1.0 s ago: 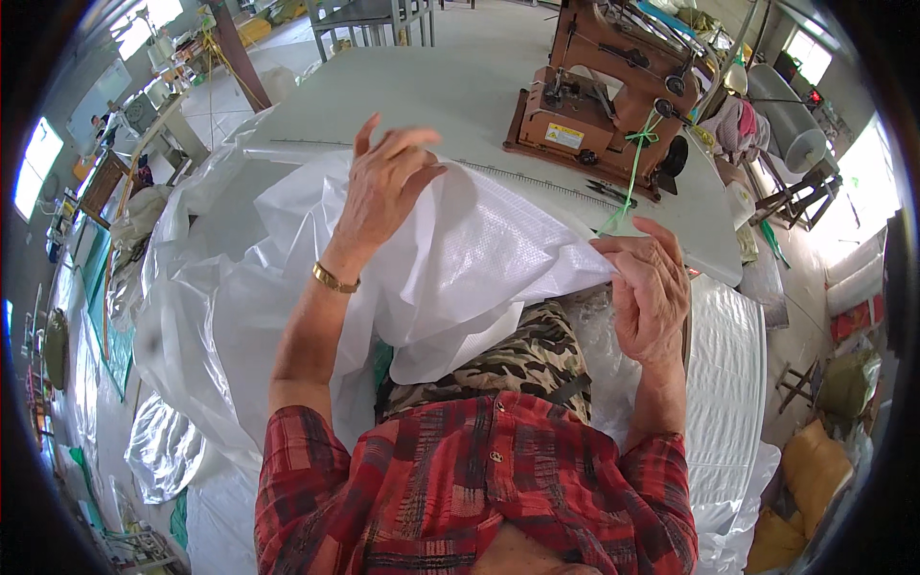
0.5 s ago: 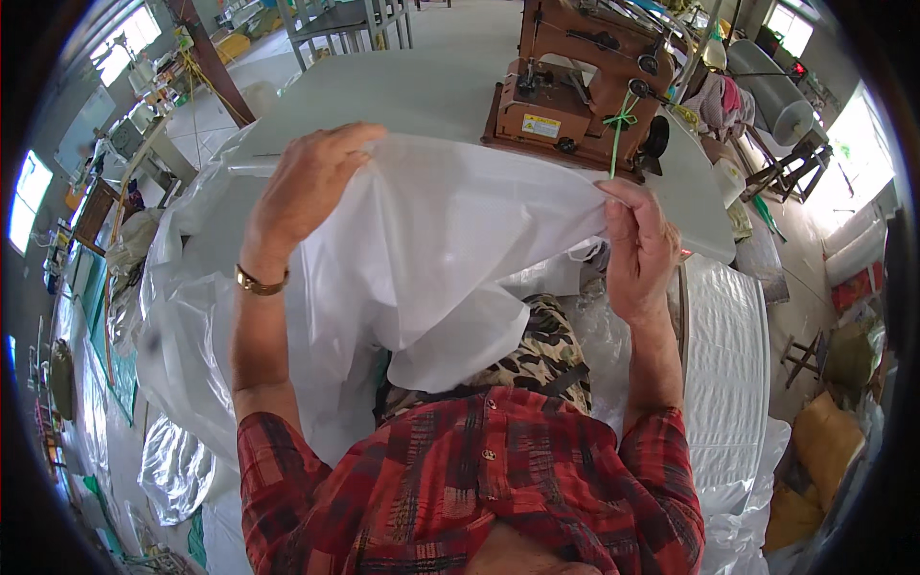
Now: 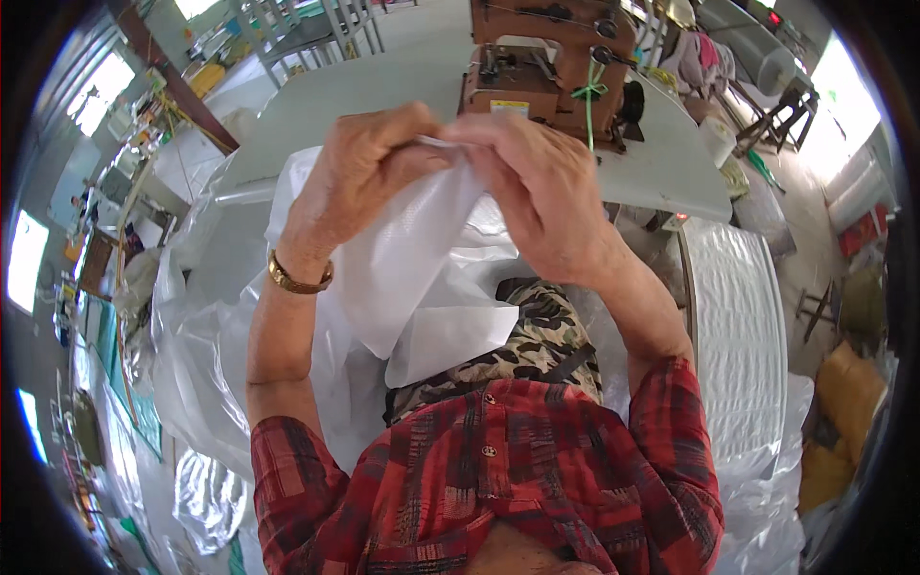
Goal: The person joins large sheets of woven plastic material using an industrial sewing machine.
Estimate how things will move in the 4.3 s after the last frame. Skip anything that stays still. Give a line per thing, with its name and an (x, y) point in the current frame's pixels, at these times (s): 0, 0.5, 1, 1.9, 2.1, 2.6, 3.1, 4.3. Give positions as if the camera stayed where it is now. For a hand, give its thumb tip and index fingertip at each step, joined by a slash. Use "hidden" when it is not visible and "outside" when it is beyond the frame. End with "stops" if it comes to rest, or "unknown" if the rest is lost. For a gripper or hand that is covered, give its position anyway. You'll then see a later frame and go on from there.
large white woven plastic sheet: (402, 259) (421, 226) (415, 221) (446, 204) (441, 207) (452, 207) (459, 212) (466, 247)
left hand: (449, 162)/(433, 141) (393, 98)/(355, 106) (376, 93)/(346, 106) (397, 52)/(373, 78) (436, 55)/(421, 63) (454, 66)/(446, 73) (383, 49)/(374, 65) (444, 103)/(438, 113)
right hand: (475, 153)/(446, 133) (425, 228)/(415, 204) (395, 211)/(400, 190) (470, 219)/(461, 199) (409, 224)/(395, 221) (364, 253)/(343, 236) (495, 232)/(503, 252) (547, 302)/(549, 301)

